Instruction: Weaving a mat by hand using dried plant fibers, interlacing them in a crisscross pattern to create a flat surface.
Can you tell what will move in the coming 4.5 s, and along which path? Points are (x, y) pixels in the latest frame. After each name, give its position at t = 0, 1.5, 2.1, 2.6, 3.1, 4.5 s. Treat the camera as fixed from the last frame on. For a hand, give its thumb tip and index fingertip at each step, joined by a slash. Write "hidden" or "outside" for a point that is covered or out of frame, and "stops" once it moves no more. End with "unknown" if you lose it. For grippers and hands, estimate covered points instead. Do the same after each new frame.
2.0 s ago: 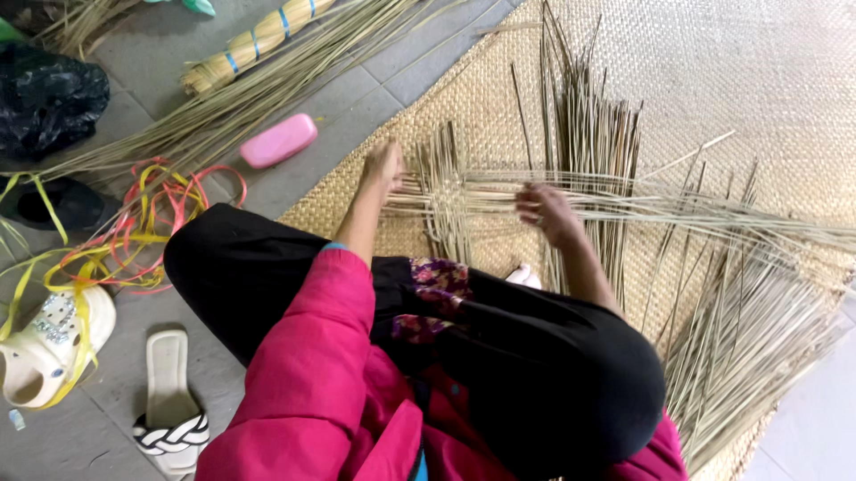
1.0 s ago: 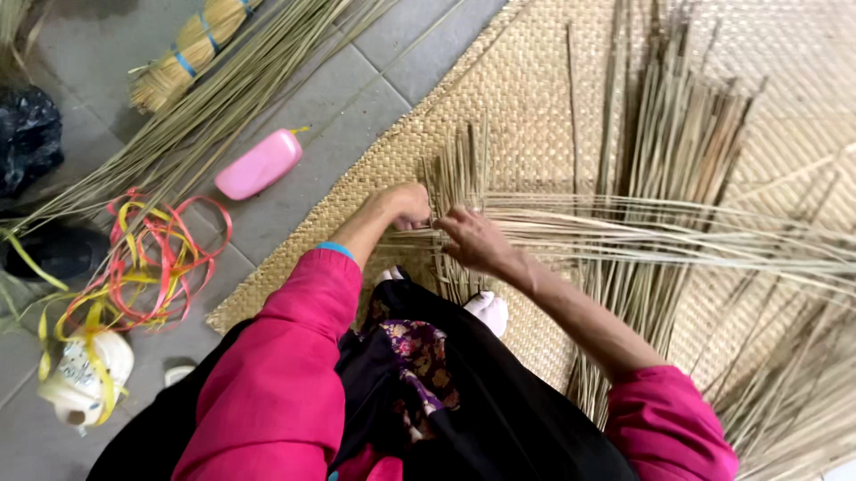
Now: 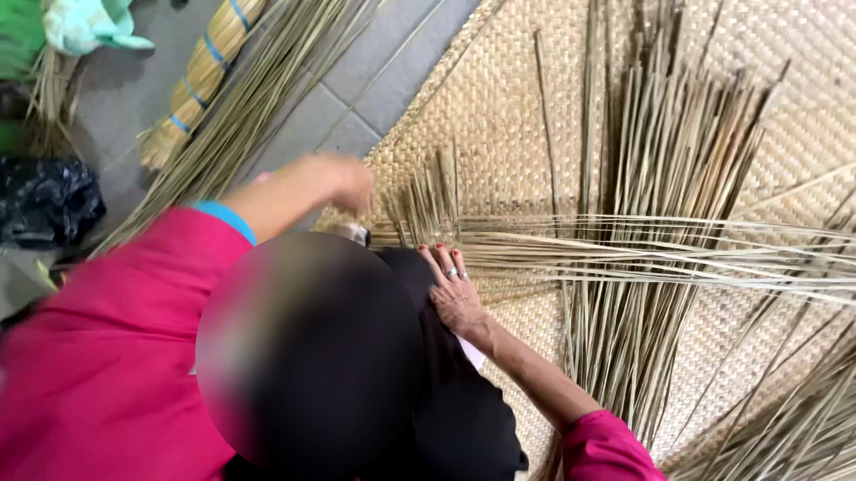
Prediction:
partly woven fiber mat: (435, 247) (449, 277) stops
loose bundle of brownish dried fibers: (639, 307) (639, 307) (657, 328) (675, 318) (701, 362) (618, 290)
left hand: (358, 207)/(353, 206) (401, 258)/(405, 261) (379, 293)/(362, 293) (352, 277)/(335, 281) (640, 398)/(625, 400) (689, 302)/(668, 306)
right hand: (433, 294)/(423, 271) (561, 319)/(634, 290) (640, 316)/(678, 305) (658, 310)/(674, 298) (704, 364)/(698, 363) unknown

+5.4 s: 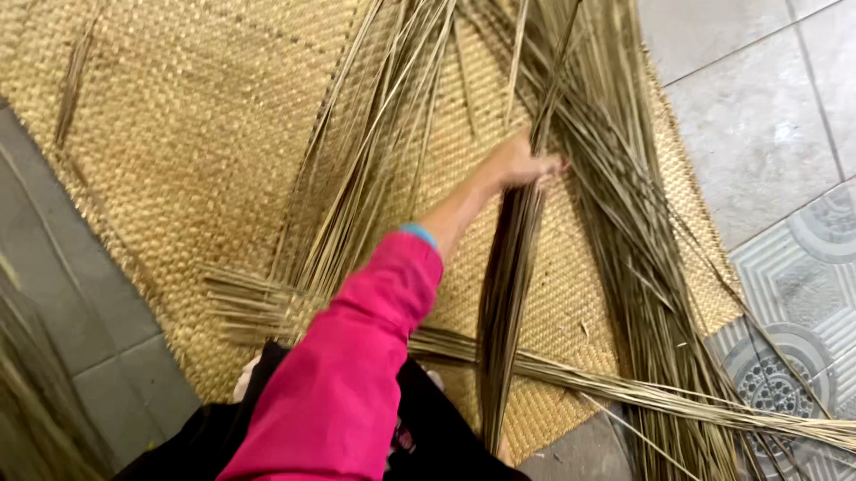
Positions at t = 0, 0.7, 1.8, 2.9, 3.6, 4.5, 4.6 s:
partly woven fiber mat: (301, 314) (301, 314) (306, 315) (314, 308) (319, 311) stops
loose bundle of brownish dried fibers: (530, 171) (444, 274) stops
left hand: (566, 161)/(535, 126) (298, 363)/(299, 378) (283, 328)/(280, 295) (290, 285)/(291, 276) (306, 288)/(299, 284) (317, 291)/(311, 290) (316, 291)/(311, 295)
right hand: (475, 412)/(488, 406) (390, 348)/(382, 326) (340, 330)/(338, 309) (340, 302)/(343, 298) (334, 281)/(339, 291) (322, 281)/(318, 279) (323, 279)/(320, 279)

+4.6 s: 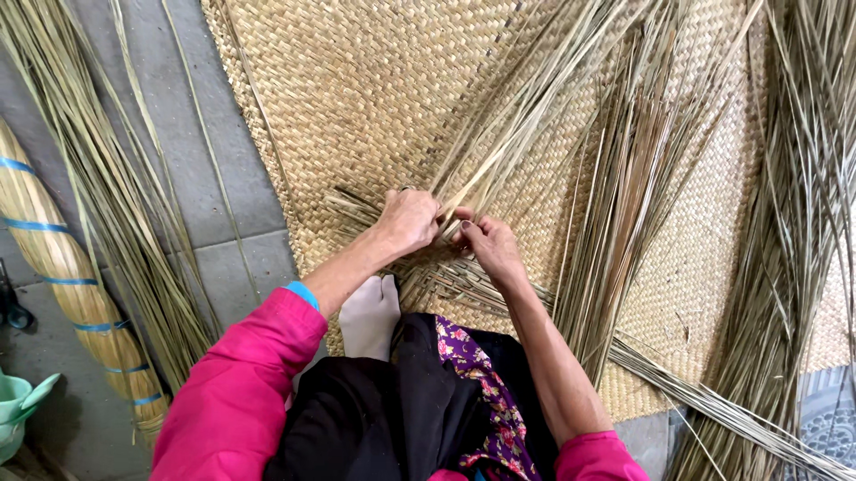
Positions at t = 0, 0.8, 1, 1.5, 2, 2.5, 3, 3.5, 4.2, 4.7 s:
left hand: (431, 225)/(425, 228) (431, 224)/(428, 233) (430, 222)/(426, 231) (432, 223)/(429, 234) (434, 223)/(435, 228) (443, 228)/(429, 227) (449, 241)/(440, 238) (458, 236)/(443, 232) (495, 210)/(497, 210) (483, 205)/(482, 204)
right hand: (463, 224)/(456, 221) (464, 213)/(460, 211) (470, 214)/(464, 210) (483, 212)/(472, 212) (455, 222)/(455, 217) (474, 215)/(466, 212) (478, 229)/(475, 224) (492, 218)/(482, 223) (539, 196)/(535, 167) (609, 219)/(612, 217)

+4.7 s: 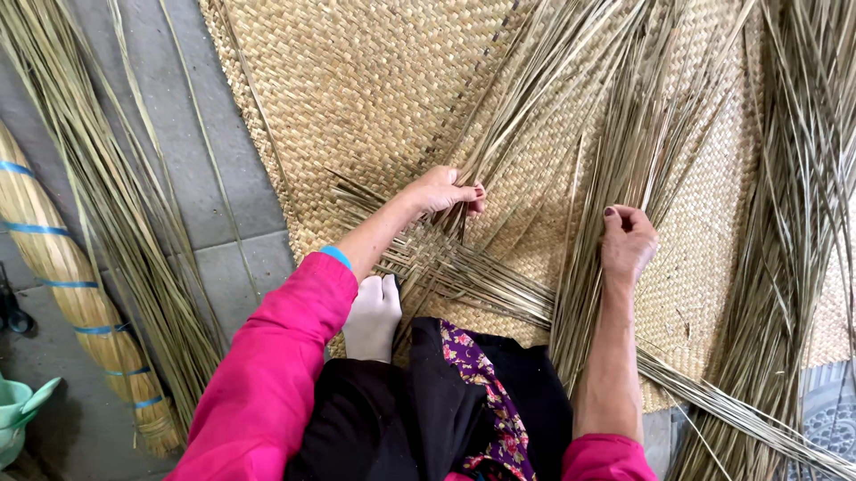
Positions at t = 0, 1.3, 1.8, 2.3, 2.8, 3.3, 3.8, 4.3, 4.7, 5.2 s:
left hand: (483, 197)/(482, 197) (478, 191)/(480, 188) (449, 213)/(446, 184) (411, 204)/(412, 197) (407, 211)/(409, 203) (418, 205)/(428, 200) (434, 205)/(422, 206) (431, 222)/(423, 214) (437, 212)/(427, 207) (439, 222)/(428, 220)
right hand: (609, 212)/(611, 209) (575, 242)/(560, 229) (492, 242)/(483, 236) (479, 240)/(474, 231) (477, 242)/(470, 233) (466, 232)/(464, 230) (464, 238)/(459, 235) (461, 231)/(466, 225) (453, 224)/(450, 220) (455, 219)/(460, 227)

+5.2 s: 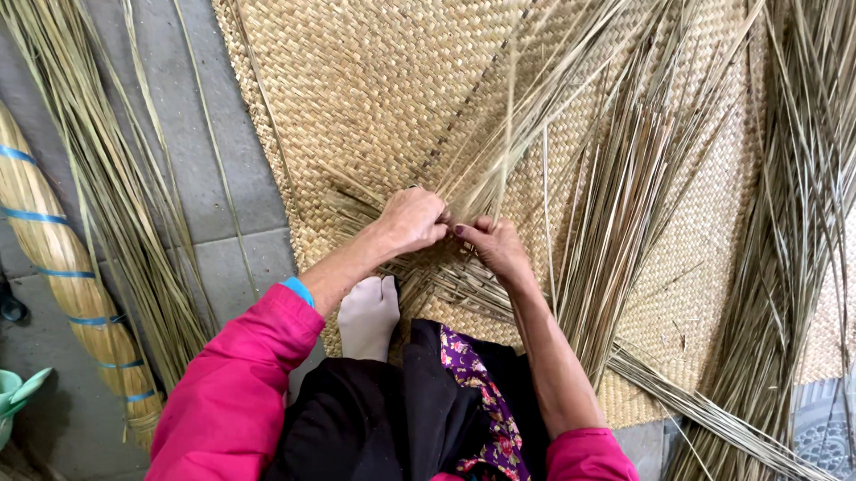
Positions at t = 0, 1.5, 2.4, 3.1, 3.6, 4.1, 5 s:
left hand: (442, 232)/(431, 229) (478, 214)/(480, 215) (405, 194)/(413, 187) (414, 206)/(416, 203) (414, 216)/(424, 201) (434, 211)/(433, 204) (441, 234)/(449, 220)
right hand: (458, 231)/(462, 238) (606, 222)/(608, 215) (479, 247)/(474, 236) (479, 253)/(474, 241) (477, 255)/(471, 246) (483, 248)/(484, 233) (464, 243)/(462, 235)

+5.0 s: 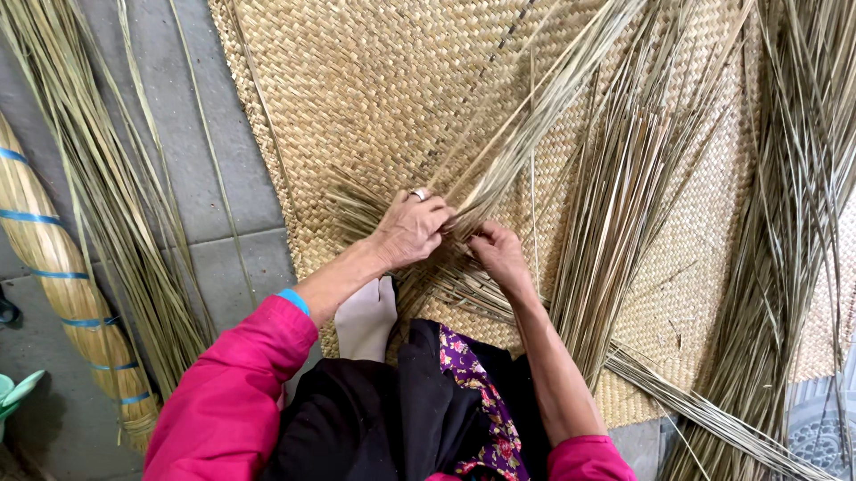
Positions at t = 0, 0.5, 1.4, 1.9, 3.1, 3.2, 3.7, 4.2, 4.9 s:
single dried fiber strand: hidden hidden hidden (539, 219) (528, 247) (537, 252) (482, 262) (481, 259) (477, 265)
left hand: (439, 233)/(447, 219) (451, 233)/(437, 228) (483, 215)/(474, 220) (478, 206)/(480, 221) (457, 162)/(471, 154) (460, 157)/(474, 140) (362, 172)/(365, 164) (412, 197)/(413, 195) (421, 211)/(419, 194)
right hand: (462, 242)/(460, 235) (468, 231)/(473, 229) (504, 215)/(501, 194) (519, 232)/(522, 229) (529, 256)/(532, 255) (542, 257)/(543, 257) (483, 251)/(475, 241) (479, 245)/(475, 237) (474, 249)/(470, 237)

